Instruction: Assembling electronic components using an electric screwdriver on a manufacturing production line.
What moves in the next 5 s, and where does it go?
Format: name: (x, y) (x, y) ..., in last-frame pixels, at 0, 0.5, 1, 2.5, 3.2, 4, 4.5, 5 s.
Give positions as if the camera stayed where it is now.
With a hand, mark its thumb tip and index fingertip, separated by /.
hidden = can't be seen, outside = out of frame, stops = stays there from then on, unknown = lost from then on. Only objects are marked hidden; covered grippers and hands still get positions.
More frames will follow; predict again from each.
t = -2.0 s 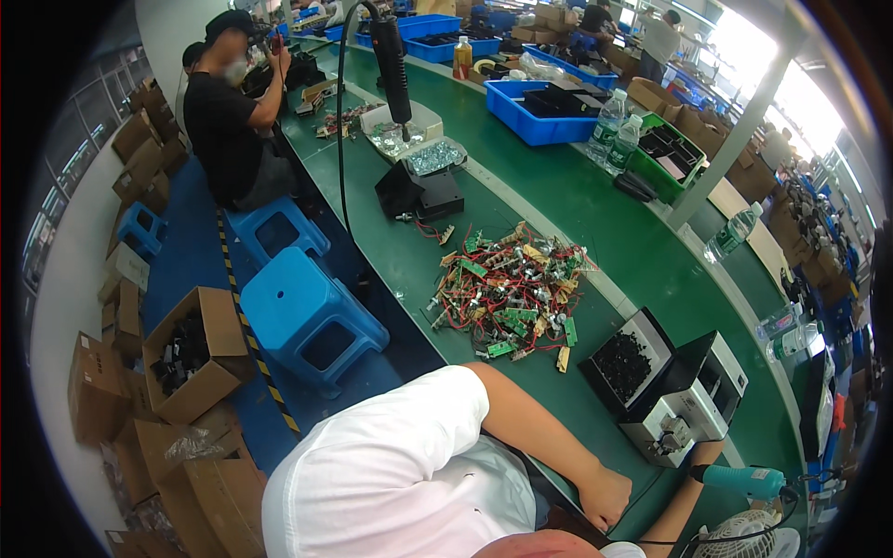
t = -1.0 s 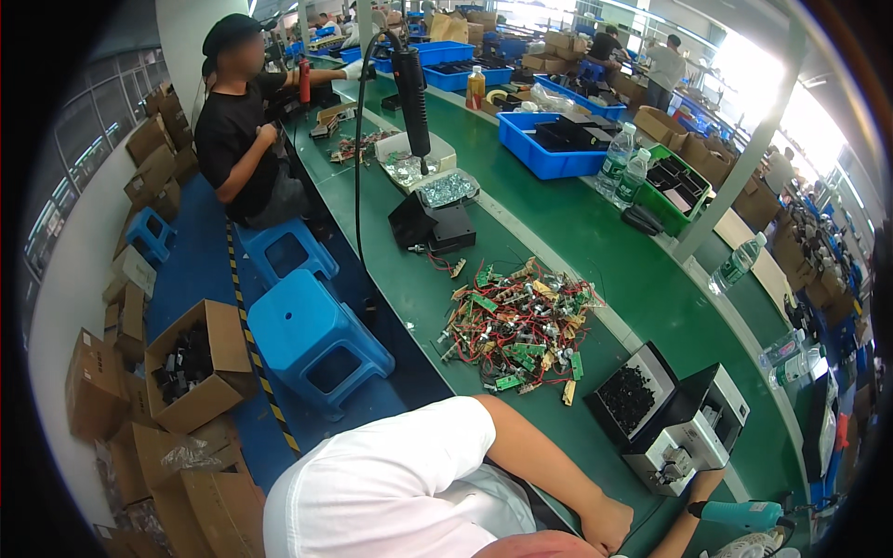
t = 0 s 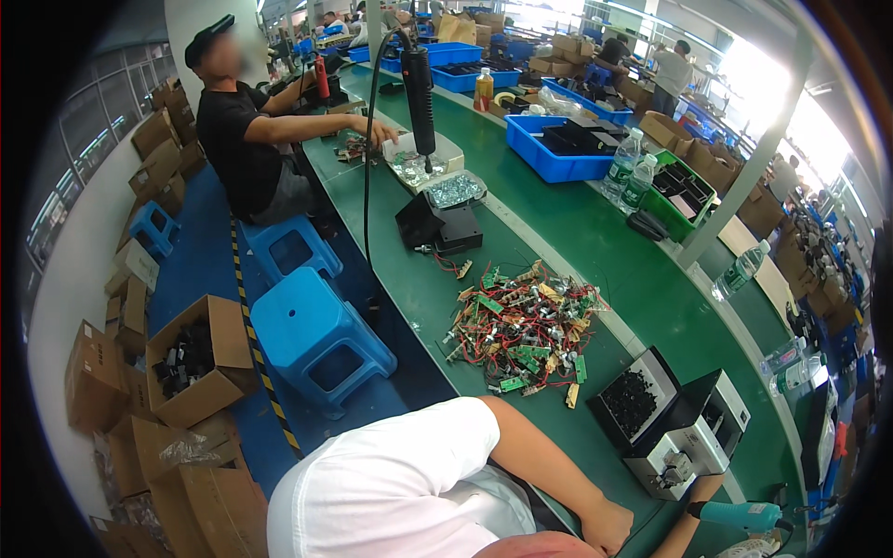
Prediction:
black plastic housing: hidden (767, 477) (767, 477) (767, 477) (767, 477) (806, 446) (718, 507) (671, 440)
left hand: (605, 557)/(601, 544) (605, 553)/(602, 540) (604, 553)/(603, 539) outside/(600, 545) (594, 552)/(589, 540) (653, 477)/(665, 468) (688, 444)/(699, 395) (649, 443)/(673, 397)
right hand: (705, 461)/(710, 456) (706, 460)/(710, 454) (703, 461)/(709, 452) (700, 468)/(707, 458) (706, 450)/(709, 444) (765, 413)/(804, 401) (697, 432)/(720, 427) (651, 479)/(668, 458)

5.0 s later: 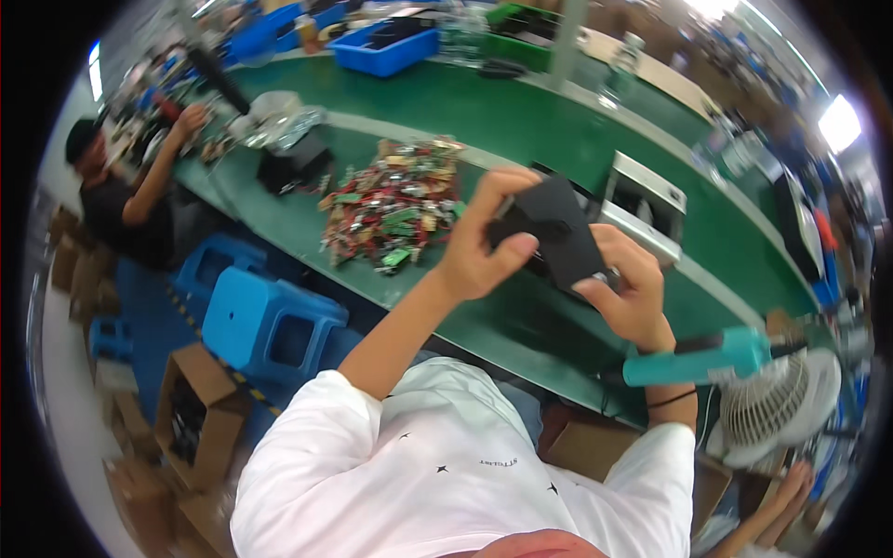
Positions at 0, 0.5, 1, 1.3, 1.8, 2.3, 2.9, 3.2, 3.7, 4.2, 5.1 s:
teal electric screwdriver: (695, 360) (695, 360) (718, 318) (729, 273) (689, 246) (690, 248) (677, 263) (667, 240) (759, 288) (737, 298) (724, 281)
black plastic housing: (555, 230) (572, 230) (533, 313) (565, 313) (562, 314) (564, 313) (563, 313) (561, 312) (532, 136) (516, 110) (516, 110)
left hand: (535, 246)/(534, 183) (542, 237)/(541, 231) (522, 323)/(508, 318) (553, 317)/(536, 318) (553, 321)/(536, 320) (554, 321)/(537, 321) (557, 321)/(540, 320) (568, 350)/(552, 305) (518, 119)/(511, 103) (584, 79)/(575, 58) (552, 282)/(521, 95)
right hand: (571, 290)/(576, 257) (577, 284)/(582, 272) (733, 336)/(715, 290) (742, 308)/(695, 241) (705, 268)/(678, 228) (735, 267)/(680, 220) (716, 312)/(651, 238) (690, 293)/(634, 239) (764, 296)/(766, 273) (730, 315)/(752, 293) (727, 301)/(749, 286)

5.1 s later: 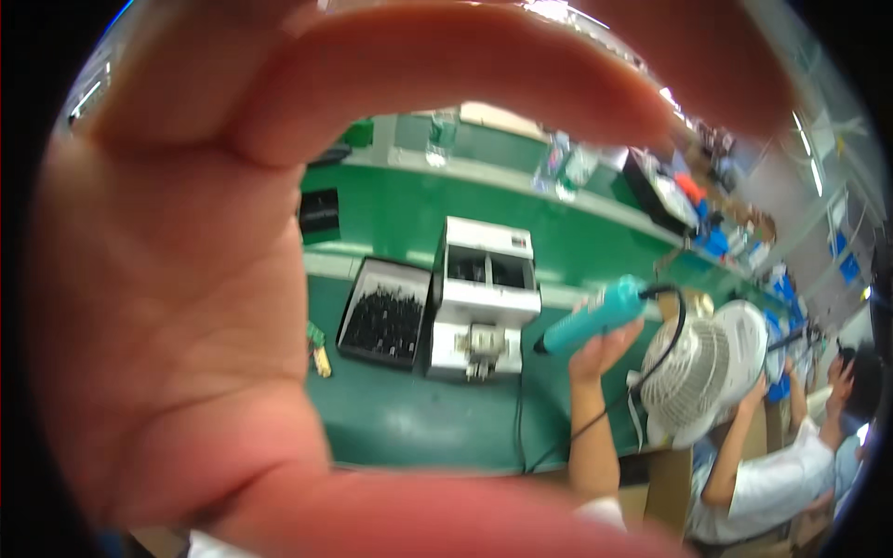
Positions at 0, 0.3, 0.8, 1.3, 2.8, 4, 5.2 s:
teal electric screwdriver: (593, 318) (598, 338) (605, 336) stops
blue plastic bin of black parts: (216, 156) (216, 156) (216, 156) (216, 156) (216, 156) (229, 145) (236, 137)
left hand: (365, 477)/(242, 293) (497, 429)/(519, 410) (485, 465)/(469, 461) (500, 459)/(482, 453) (490, 423)/(494, 406) (224, 172)/(221, 167) (216, 158)/(217, 142)
right hand: (606, 319)/(624, 291) (581, 294)/(587, 279) (538, 290)/(540, 294) (545, 312)/(544, 310) (551, 311)/(556, 298) (548, 327)/(550, 313) (546, 323)/(547, 312)

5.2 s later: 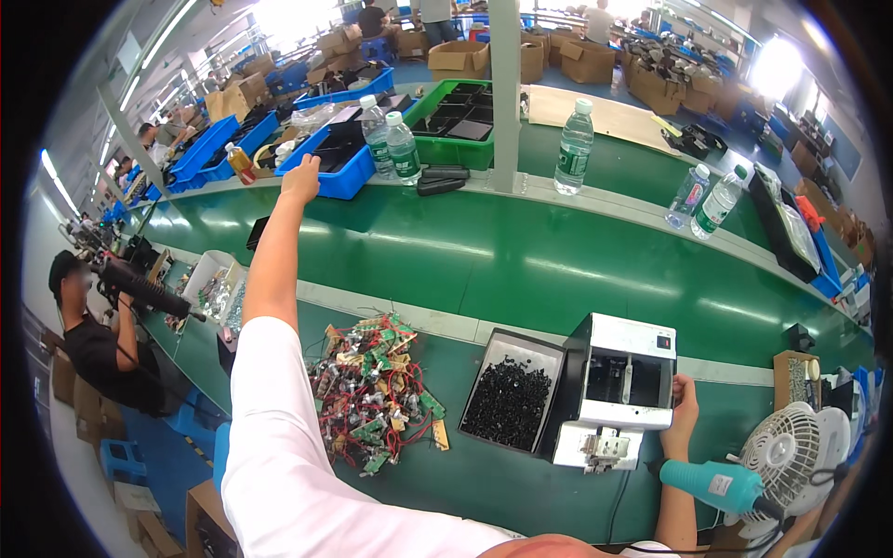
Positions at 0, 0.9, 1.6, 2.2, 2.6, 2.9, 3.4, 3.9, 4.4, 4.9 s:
black plastic housing: (798, 336) (798, 336) (798, 336) (798, 336) (798, 336) (798, 336) (798, 336) (798, 336) (798, 336) (713, 322)
blue plastic bin of black parts: (332, 156) (323, 171) (338, 151) (336, 154) (336, 152) (341, 141) (345, 138) (351, 134) (338, 151) (338, 151)
left hand: (312, 179)/(312, 162) (332, 212)/(328, 199) (334, 158)/(324, 179) (334, 170)/(334, 183) (332, 171)/(336, 182) (340, 162)/(344, 171) (347, 149)/(350, 160) (356, 148)/(357, 164) (328, 173)/(333, 177) (446, 551)/(468, 552)
right hand: (667, 390)/(670, 379) (664, 381)/(667, 371) (671, 390)/(672, 384) (671, 395)/(672, 389) (670, 398)/(672, 390) (669, 402)/(671, 393) (665, 404)/(672, 394) (665, 403)/(672, 391) (665, 390)/(669, 379) (701, 320)/(712, 284)

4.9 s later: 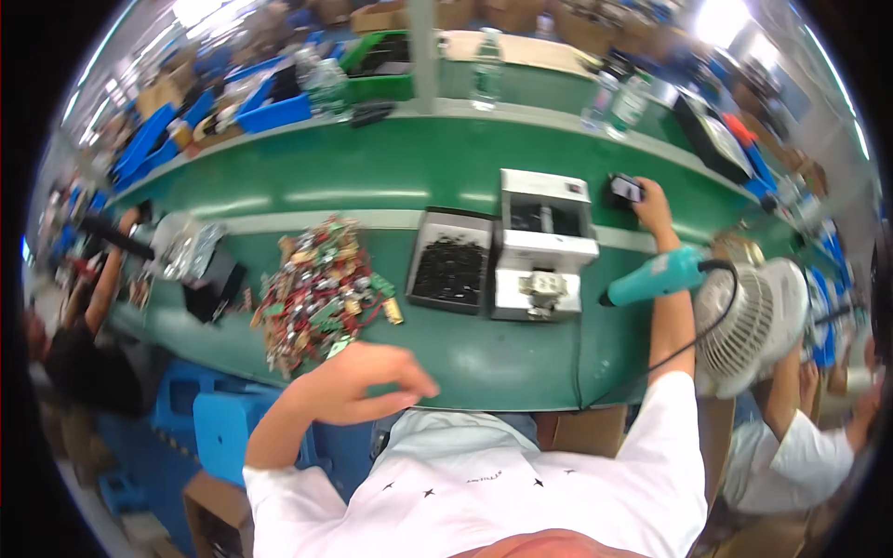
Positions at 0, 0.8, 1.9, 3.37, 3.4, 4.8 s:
teal electric screwdriver: (656, 278) (656, 278) (655, 295) (618, 285) (608, 287) (665, 251)
black plastic housing: (625, 191) (585, 198) (503, 375) (512, 345) (511, 345) (392, 179)
left hand: (407, 401)/(427, 394) (552, 226)/(541, 216) (483, 387)/(472, 389) (503, 356)/(496, 357) (504, 357)/(498, 356) (388, 139)/(377, 131)
right hand: (620, 201)/(624, 168) (580, 220)/(562, 184) (649, 318)/(624, 257) (629, 323)/(576, 238) (621, 325)/(574, 240) (644, 247)/(654, 241)

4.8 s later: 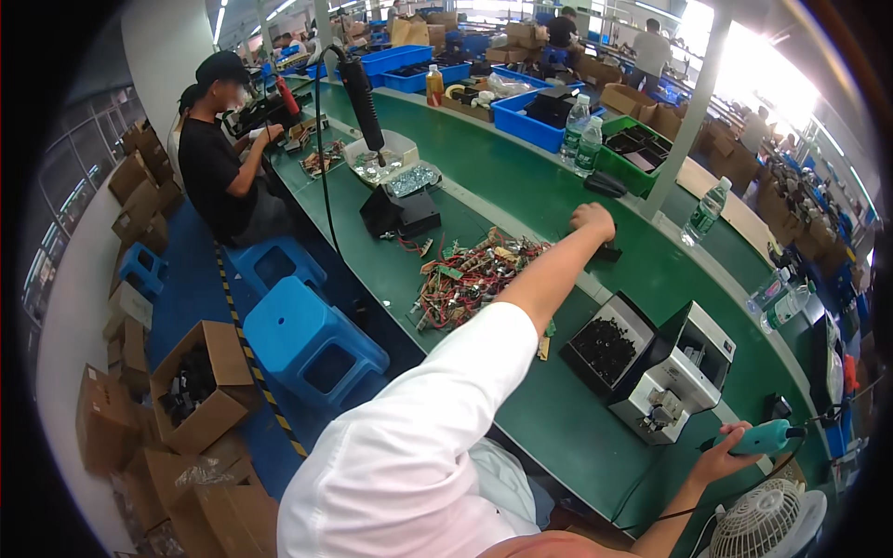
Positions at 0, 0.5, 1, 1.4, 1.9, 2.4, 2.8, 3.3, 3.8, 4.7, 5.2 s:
teal electric screwdriver: (756, 439) (752, 441) (739, 452) (744, 448) (752, 432) (734, 420) (799, 455) (761, 413) (744, 401) (725, 405) (716, 398)
black plastic housing: (606, 248) (525, 185) stops
black plastic housing: (777, 409) (777, 409) (777, 409) (777, 409) (777, 409) (763, 379) (823, 387) (644, 394) (610, 431) stops
water bottle with green label: (706, 212) (706, 212) (695, 209) (684, 203) (639, 206) (602, 179) stops
left hand: (620, 216)/(614, 202) (677, 221)/(682, 210) (719, 189)/(725, 171) (703, 176)/(700, 161) (719, 248)/(721, 233) (768, 362)/(770, 352) (736, 333)/(753, 327) (604, 386)/(607, 381) (593, 429)/(581, 429) (593, 436)/(580, 434) (596, 442)/(587, 428)
right hand: (747, 426)/(755, 426) (724, 434)/(751, 432) (710, 441)/(750, 441) (711, 438)/(738, 436) (719, 424)/(750, 426) (700, 413)/(746, 409) (761, 428)/(784, 419) (722, 410)/(742, 374) (754, 440)/(746, 371) (747, 475)/(736, 372) (726, 461)/(703, 378)

